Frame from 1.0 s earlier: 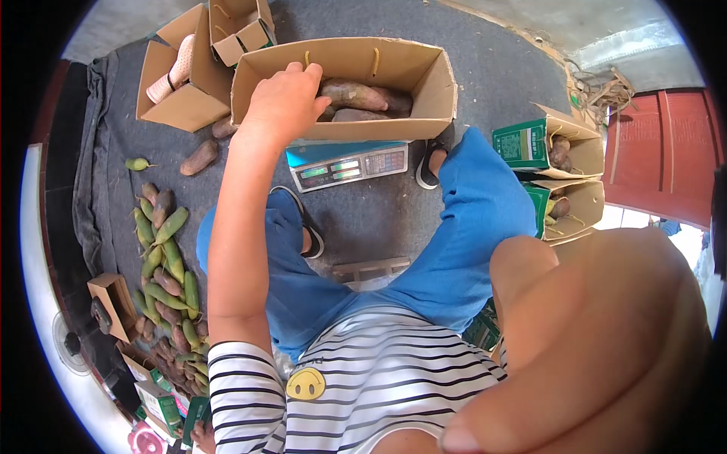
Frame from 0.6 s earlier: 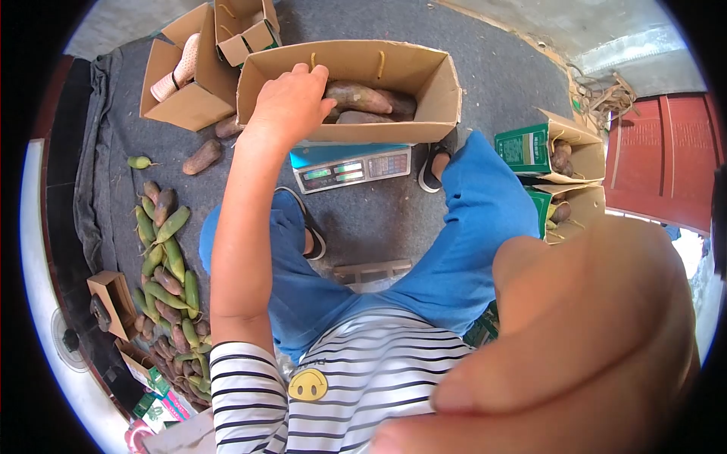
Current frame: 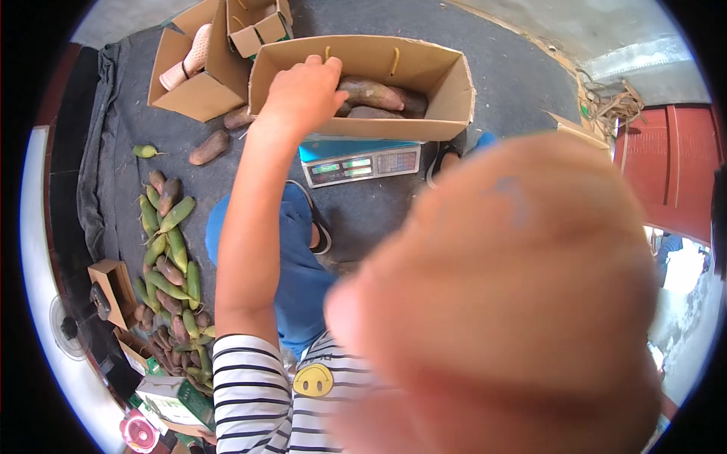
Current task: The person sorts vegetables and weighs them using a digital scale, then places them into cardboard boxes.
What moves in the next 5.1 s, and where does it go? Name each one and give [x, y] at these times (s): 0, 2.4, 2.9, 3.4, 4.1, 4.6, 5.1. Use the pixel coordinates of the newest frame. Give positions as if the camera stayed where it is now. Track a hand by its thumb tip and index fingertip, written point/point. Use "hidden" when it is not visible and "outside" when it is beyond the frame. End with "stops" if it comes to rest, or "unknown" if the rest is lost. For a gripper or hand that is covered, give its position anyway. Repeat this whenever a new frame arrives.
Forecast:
large open cardboard box with yellow rope handles: [361, 90] hidden hidden hidden [291, 119] [322, 113] [328, 111]

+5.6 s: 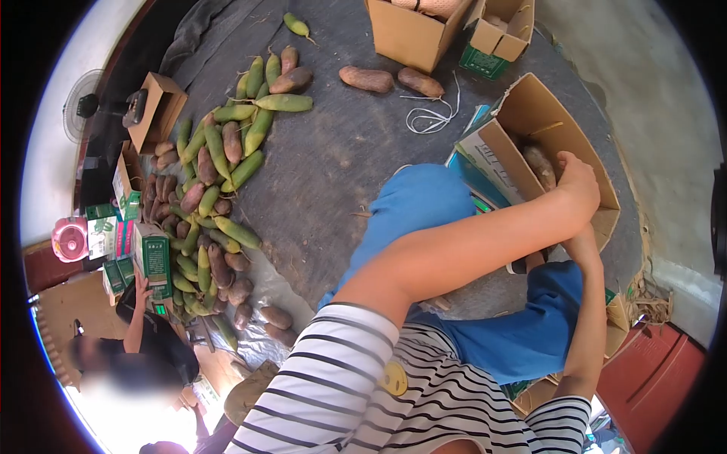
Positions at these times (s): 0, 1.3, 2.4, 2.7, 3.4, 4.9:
large open cardboard box with yellow rope handles: [540, 165] [555, 172] [558, 173] [558, 173] [560, 176] [562, 179]
left hand: [576, 208]/[581, 186] [574, 218]/[579, 202] unknown

